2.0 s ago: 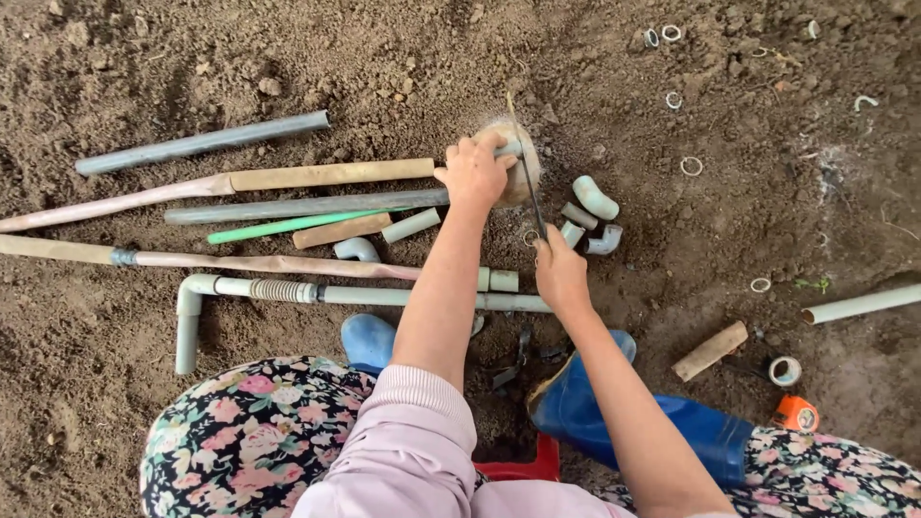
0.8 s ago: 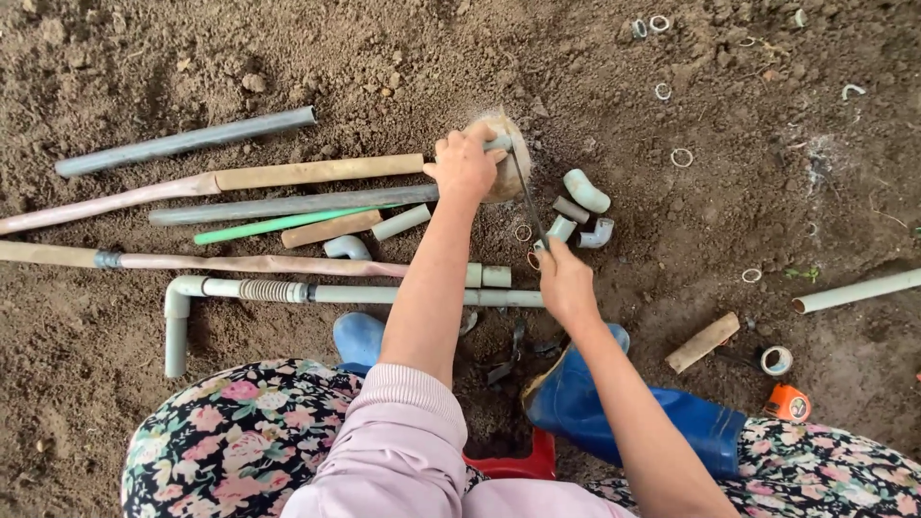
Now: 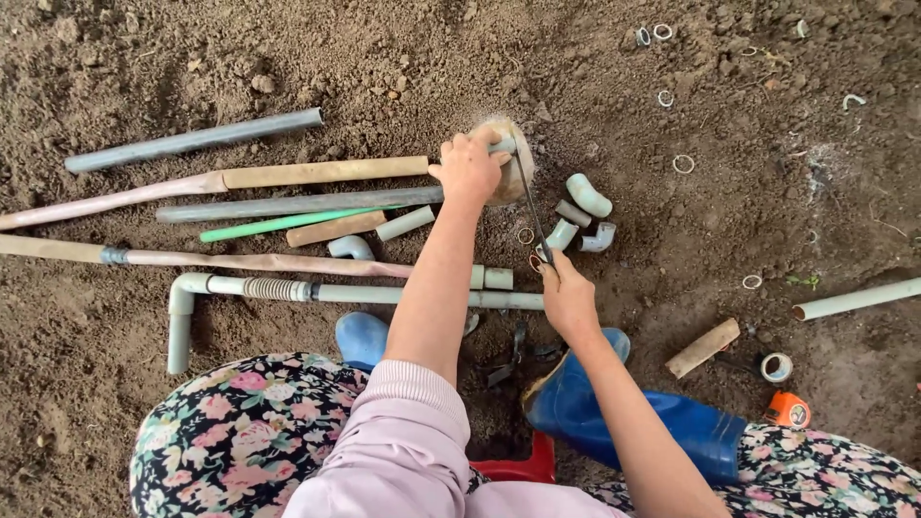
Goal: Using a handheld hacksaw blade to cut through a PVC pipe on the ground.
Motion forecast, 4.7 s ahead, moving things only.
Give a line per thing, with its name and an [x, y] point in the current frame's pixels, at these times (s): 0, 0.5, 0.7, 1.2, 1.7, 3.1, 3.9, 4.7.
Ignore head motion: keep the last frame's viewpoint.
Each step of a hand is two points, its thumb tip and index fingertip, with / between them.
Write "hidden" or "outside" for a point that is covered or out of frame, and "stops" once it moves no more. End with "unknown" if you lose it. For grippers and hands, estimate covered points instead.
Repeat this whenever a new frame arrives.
hacksaw blade: [530, 199] [510, 128] [523, 165] [516, 141] [525, 178] [507, 117] [539, 207] [591, 265]
short grey PVC pipe piece: [499, 147] [498, 146] [500, 146] [500, 146] [497, 141] [499, 143] [499, 142] [540, 187]
left hand: [505, 153]/[495, 144] [504, 152]/[496, 142] [507, 154]/[498, 143] [506, 152]/[497, 141] [503, 150]/[495, 138] [502, 152]/[496, 141] [499, 154]/[499, 134] [549, 203]/[537, 179]
right hand: [544, 268]/[548, 253] [523, 195]/[521, 183] [532, 230]/[534, 216] [541, 202]/[535, 197] [552, 241]/[544, 232] [525, 174]/[525, 170] [562, 266]/[553, 257] [609, 327]/[612, 293]

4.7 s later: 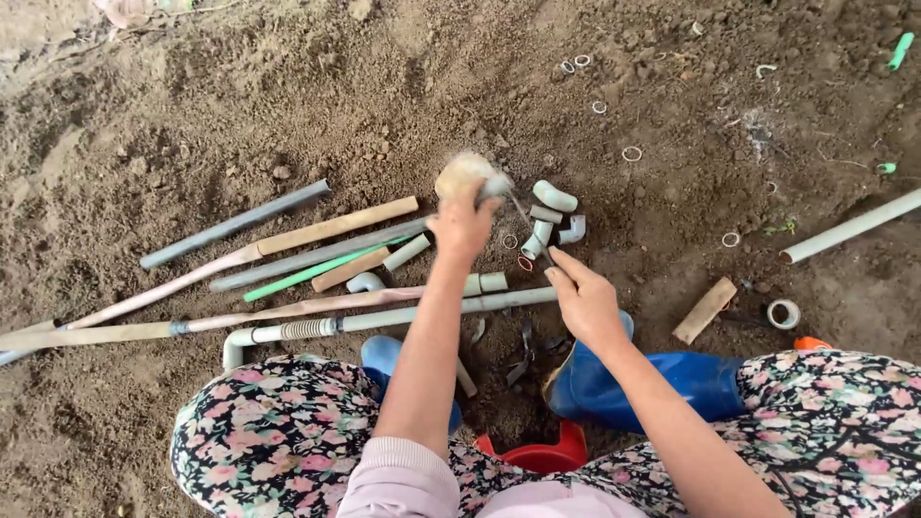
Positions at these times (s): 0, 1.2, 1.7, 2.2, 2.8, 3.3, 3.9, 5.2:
hacksaw blade: [528, 223] [529, 237] [527, 218] [536, 208] [538, 208] [538, 207] [536, 207] [564, 223]
short grey PVC pipe piece: [491, 187] [484, 189] [500, 196] [518, 204] [518, 200] [517, 197] [513, 198] [508, 196]
left hand: [501, 197]/[488, 182] [493, 202]/[481, 183] [508, 205]/[497, 186] [525, 217]/[517, 194] [525, 213]/[517, 193] [531, 205]/[518, 187] [526, 209]/[514, 186] [521, 209]/[505, 187]
right hand: [552, 266]/[554, 245] [567, 292]/[566, 273] [568, 287]/[569, 268] [570, 278]/[571, 262] [579, 276]/[579, 258] [581, 276]/[581, 258] [579, 279]/[581, 261] [600, 288]/[599, 270]

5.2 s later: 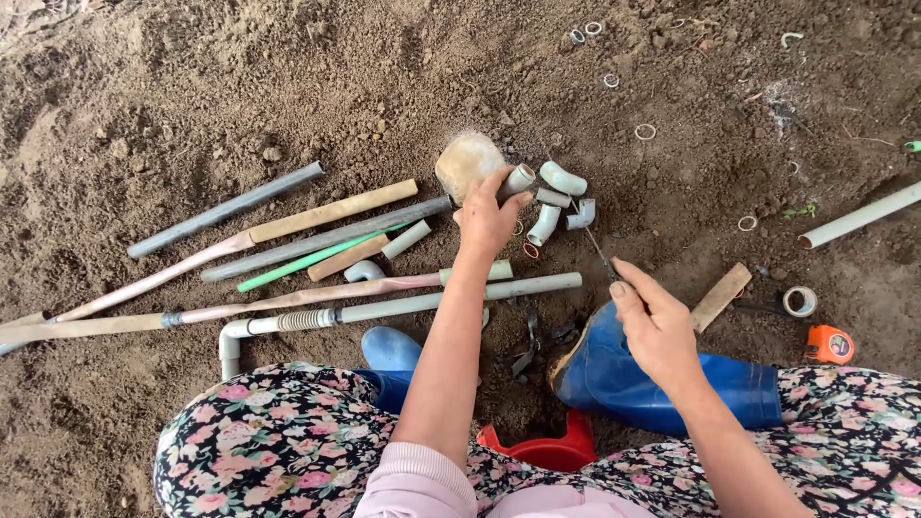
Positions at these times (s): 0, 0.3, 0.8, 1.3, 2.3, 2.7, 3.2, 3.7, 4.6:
hacksaw blade: [578, 213] [549, 210] [548, 212] [546, 208] [500, 205] [493, 196] [497, 185] stops
short grey PVC pipe piece: [515, 181] [514, 180] [512, 179] [510, 179] [466, 176] [461, 160] stops
left hand: [529, 196]/[511, 172] [532, 194]/[513, 168] [530, 193]/[513, 169] [524, 192]/[508, 169] [475, 186]/[464, 169] [468, 170]/[461, 154] [477, 158]/[468, 147] stops
right hand: [618, 285]/[616, 264] [607, 288]/[604, 265] [603, 291]/[602, 267] [602, 289]/[602, 267] [542, 270]/[541, 251] [525, 241]/[524, 232] [531, 231]/[530, 222] stops

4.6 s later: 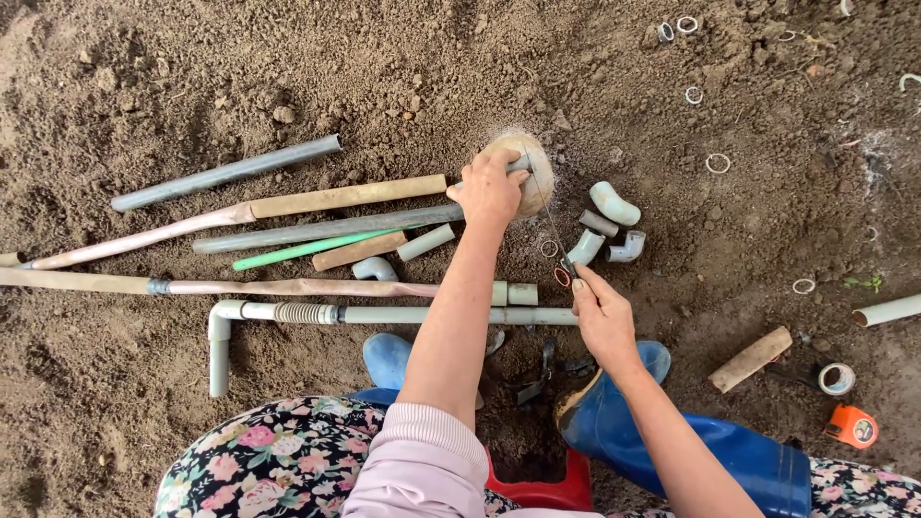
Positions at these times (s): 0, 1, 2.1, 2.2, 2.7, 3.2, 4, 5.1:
hacksaw blade: [548, 211] [542, 206] [544, 216] [537, 196] [535, 190] [520, 153] [532, 186] [516, 140]
right hand: [582, 281]/[578, 267] [568, 275]/[564, 262] [576, 289]/[572, 275] [567, 262]/[561, 249] [560, 258]/[557, 244] [547, 216]/[548, 204] [560, 256]/[560, 242] [543, 205]/[543, 192]

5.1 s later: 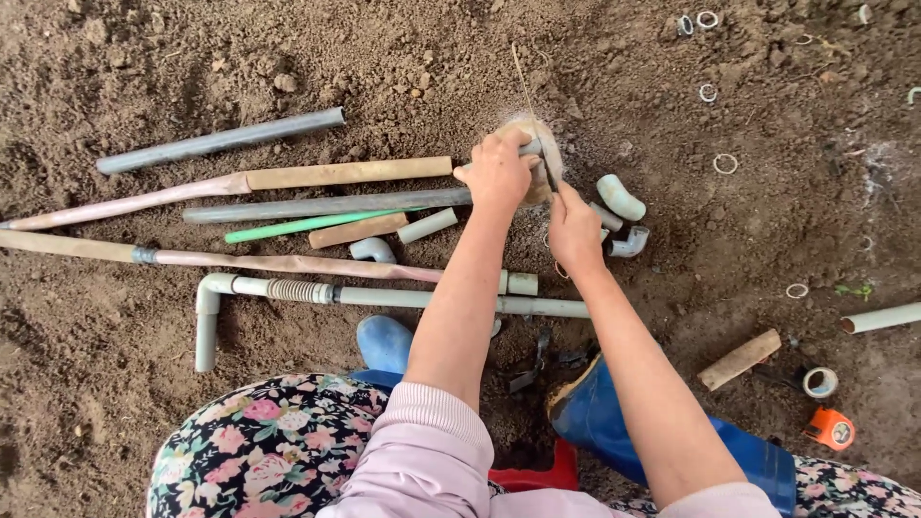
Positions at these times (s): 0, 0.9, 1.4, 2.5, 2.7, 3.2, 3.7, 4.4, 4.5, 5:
hacksaw blade: [535, 124] [537, 123] [556, 208] [551, 184] [556, 210] [546, 153] [552, 182] [553, 200] [553, 196] [532, 127]
right hand: [558, 193]/[557, 179] [557, 198]/[558, 182] [578, 284]/[580, 267] [564, 260]/[565, 245] [576, 287]/[577, 271] [555, 223]/[558, 213] [563, 256]/[564, 243] [584, 259]/[577, 252] [587, 260]/[580, 251] [554, 183]/[551, 179]

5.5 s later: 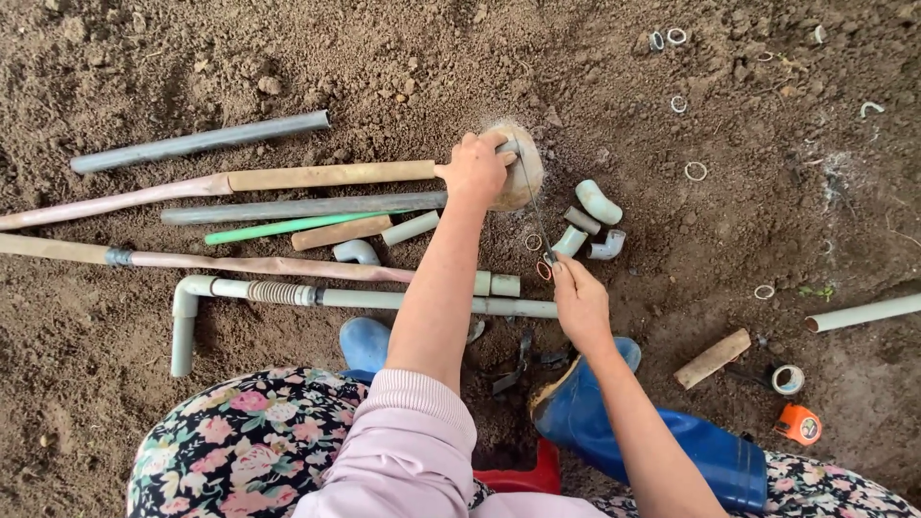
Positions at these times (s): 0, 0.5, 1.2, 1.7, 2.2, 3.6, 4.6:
hacksaw blade: [534, 200] [517, 141] [511, 125] [534, 202] [508, 129] [518, 130] [520, 143]
right hand: [564, 262]/[558, 253] [539, 199]/[536, 193] [536, 183]/[528, 180] [562, 271]/[557, 262] [537, 186]/[525, 185] [536, 186]/[533, 185] [540, 204]/[536, 200]

